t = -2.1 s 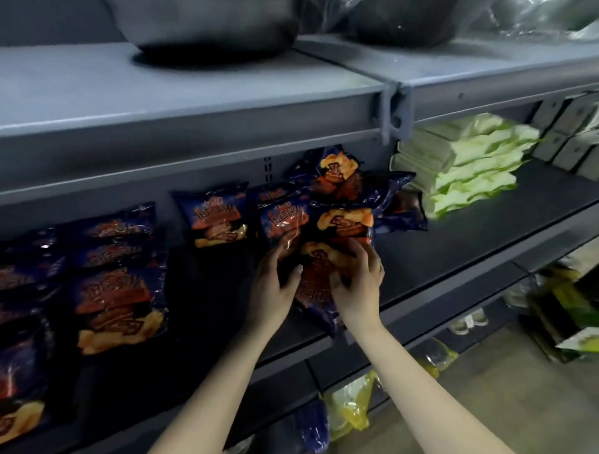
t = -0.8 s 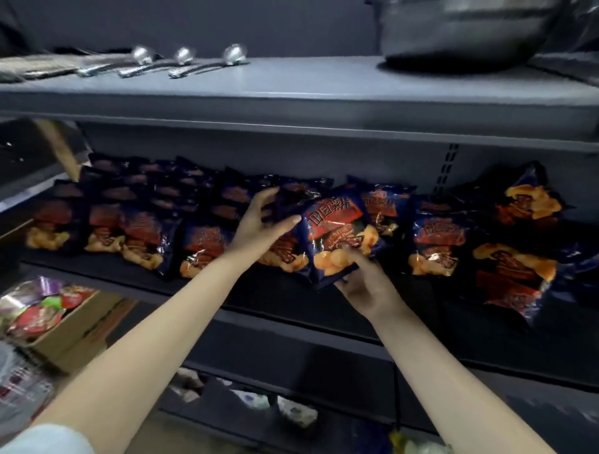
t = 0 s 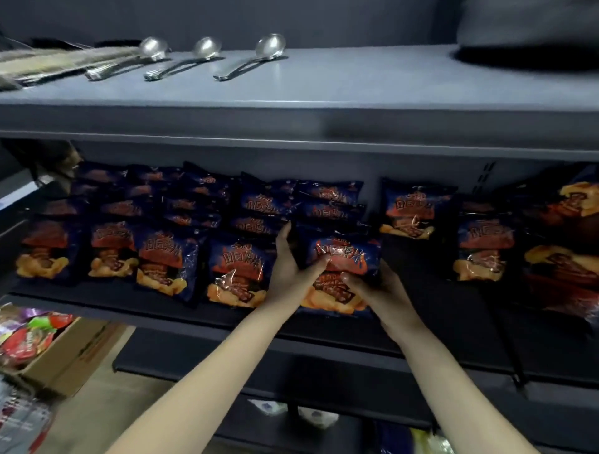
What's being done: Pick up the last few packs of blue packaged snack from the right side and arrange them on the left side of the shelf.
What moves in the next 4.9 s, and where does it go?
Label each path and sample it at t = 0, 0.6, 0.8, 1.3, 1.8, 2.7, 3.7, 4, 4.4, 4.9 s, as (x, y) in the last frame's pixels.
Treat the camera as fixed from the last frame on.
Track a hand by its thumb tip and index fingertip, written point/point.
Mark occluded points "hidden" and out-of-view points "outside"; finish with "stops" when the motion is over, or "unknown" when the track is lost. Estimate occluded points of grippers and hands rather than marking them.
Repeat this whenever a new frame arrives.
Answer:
blue chip bag: (339, 273) (328, 282) (330, 282) (325, 284) (320, 281) stops
blue chip bag: (412, 212) (412, 212) (412, 212) (412, 212) (412, 212) (404, 210) (397, 203) stops
blue chip bag: (483, 248) (483, 248) (483, 248) (483, 248) (483, 248) (483, 248) (483, 248) (483, 248) (491, 252) (459, 245)
left hand: (330, 257)/(295, 221) (321, 299)/(317, 260) (323, 299)/(315, 262) (324, 297)/(315, 264) (363, 293)/(362, 257) (435, 305)/(412, 275) (427, 314)/(408, 296) (466, 267)/(439, 241) (487, 258)/(461, 241) (431, 245)/(422, 225)
right hand: (340, 277)/(349, 252) (327, 285)/(347, 263) (328, 288)/(346, 268) (360, 284)/(358, 276) (420, 276)/(417, 256) (416, 227)/(440, 219) (430, 223)/(438, 212) (514, 238)/(514, 218) (527, 263)/(515, 246) (500, 252)/(514, 233)

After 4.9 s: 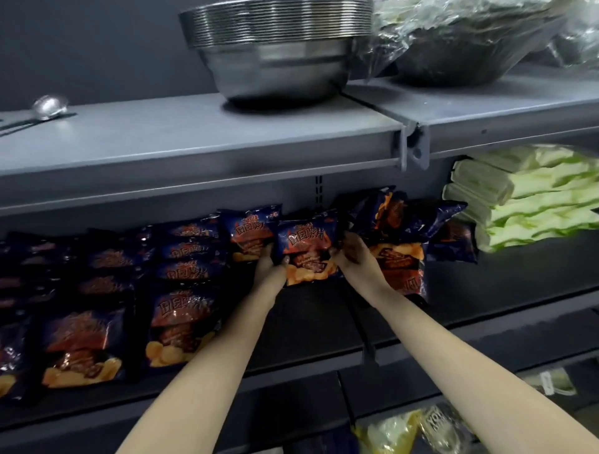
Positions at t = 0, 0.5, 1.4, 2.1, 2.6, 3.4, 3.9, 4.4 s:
blue chip bag: (308, 250) (269, 266) (258, 253) (256, 254) (254, 247) stops
blue chip bag: (400, 268) (400, 268) (400, 268) (400, 268) (400, 268) (400, 268) (390, 268) (389, 276)
left hand: (286, 256)/(278, 240) (254, 278)/(237, 255) (268, 301)/(250, 274) (278, 311)/(271, 285) (281, 315)/(280, 305) (287, 301)/(288, 284) (376, 256)/(357, 251) (400, 280)/(375, 260)
right hand: (330, 249)/(342, 230) (279, 272)/(287, 249) (280, 264)/(290, 238) (297, 259)/(304, 244) (290, 270)/(296, 252) (287, 253)/(295, 232) (410, 274)/(398, 256) (408, 279)/(397, 265)

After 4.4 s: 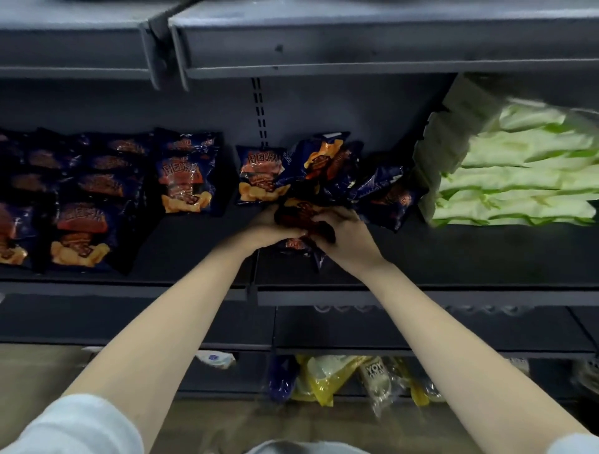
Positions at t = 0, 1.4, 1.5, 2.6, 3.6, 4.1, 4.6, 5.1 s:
blue chip bag: (301, 227) (203, 196) (193, 193) (173, 197) stops
blue chip bag: (374, 183) (374, 183) (374, 183) (374, 183) (361, 180) (396, 189) (385, 218) (353, 199)
left hand: (307, 233)/(298, 209) (188, 194)/(160, 166) (187, 208)/(158, 172) (179, 243)/(179, 211) (327, 196)/(325, 167) (384, 219)/(403, 190) (366, 234)/(367, 196) (355, 227)/(327, 168)
right hand: (314, 234)/(312, 218) (223, 216)/(227, 211) (212, 215)/(216, 210) (194, 226)/(213, 208) (364, 197)/(376, 175) (384, 222)/(399, 196) (405, 212)/(417, 202) (398, 159)/(394, 173)

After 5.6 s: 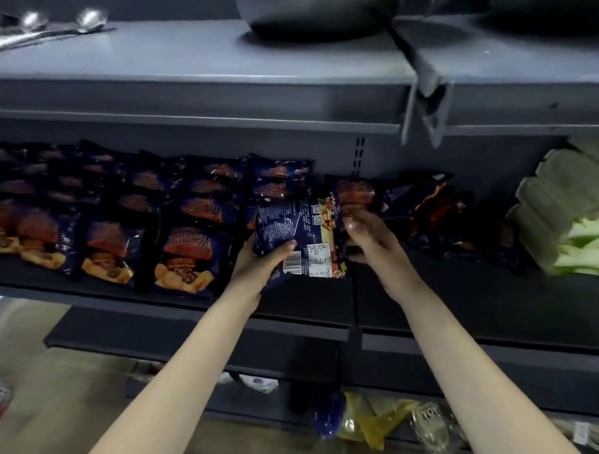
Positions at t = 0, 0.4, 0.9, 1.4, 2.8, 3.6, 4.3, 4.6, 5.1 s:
blue chip bag: (299, 238) (282, 252) (298, 244) (276, 229) (273, 264) (272, 260) (272, 262) (272, 262) (265, 262)
left hand: (295, 242)/(282, 225) (279, 254)/(269, 237) (267, 236)/(270, 216) (250, 231)/(269, 229) (265, 275)/(247, 243) (276, 276)/(261, 243) (279, 280)/(266, 245) (278, 274)/(264, 247) (375, 261)/(360, 222)
right hand: (342, 221)/(344, 207) (288, 265)/(293, 247) (314, 253)/(286, 270) (317, 246)/(310, 234) (285, 271)/(312, 245) (295, 257)/(303, 249) (309, 264)/(312, 257) (327, 257)/(327, 243) (358, 219)/(385, 190)

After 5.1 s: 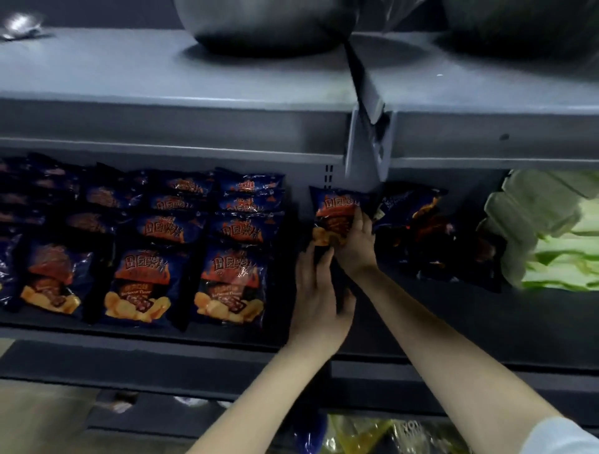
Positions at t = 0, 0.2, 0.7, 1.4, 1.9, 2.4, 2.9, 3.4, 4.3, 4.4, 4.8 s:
blue chip bag: (335, 215) (339, 213) (318, 212) (314, 214) (316, 202) stops
blue chip bag: (408, 206) (408, 206) (408, 206) (408, 206) (374, 202) (371, 203) (366, 228) (347, 268) (315, 236) stops
left hand: (345, 283)/(329, 242) (340, 262)/(319, 228) (322, 243)/(289, 222) (349, 238)/(330, 207) (393, 222)/(365, 201) (344, 203)/(327, 210) (327, 243)/(314, 241) (346, 260)/(336, 246) (327, 274)/(301, 242) (328, 273)/(303, 242) (378, 277)/(373, 240)
right hand: (331, 235)/(358, 205) (335, 233)/(366, 196) (335, 235)/(341, 218) (370, 211)/(368, 187) (489, 245)/(481, 223) (408, 229)/(414, 221) (379, 243)/(379, 222) (361, 242)/(360, 207) (327, 247)/(341, 225) (332, 248)/(348, 225) (408, 226)/(411, 207)

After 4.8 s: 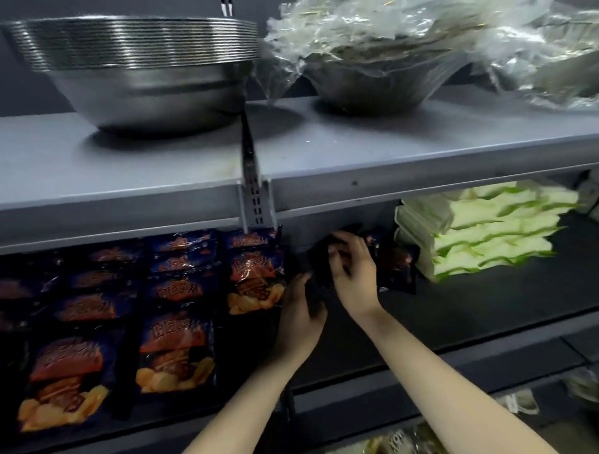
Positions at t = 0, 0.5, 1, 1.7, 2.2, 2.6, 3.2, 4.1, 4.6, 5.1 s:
blue chip bag: (337, 257) (370, 253) (341, 252) (328, 294) (276, 302) (294, 282) (281, 311) (262, 300) (256, 304) (256, 304)
left hand: (321, 302)/(310, 269) (370, 275)/(351, 246) (324, 226)/(303, 223) (262, 309)/(263, 251) (259, 294)/(260, 285) (271, 303)/(271, 296) (271, 293)/(258, 280) (288, 350)/(279, 315) (394, 297)/(385, 255) (395, 268)/(374, 247)
right hand: (334, 251)/(333, 234) (440, 255)/(430, 239) (390, 246)/(392, 227) (342, 288)/(336, 289) (335, 296)/(320, 323) (303, 302)/(302, 296) (298, 307)/(293, 285) (287, 293)/(293, 281) (424, 261)/(419, 249) (450, 282)/(440, 267)

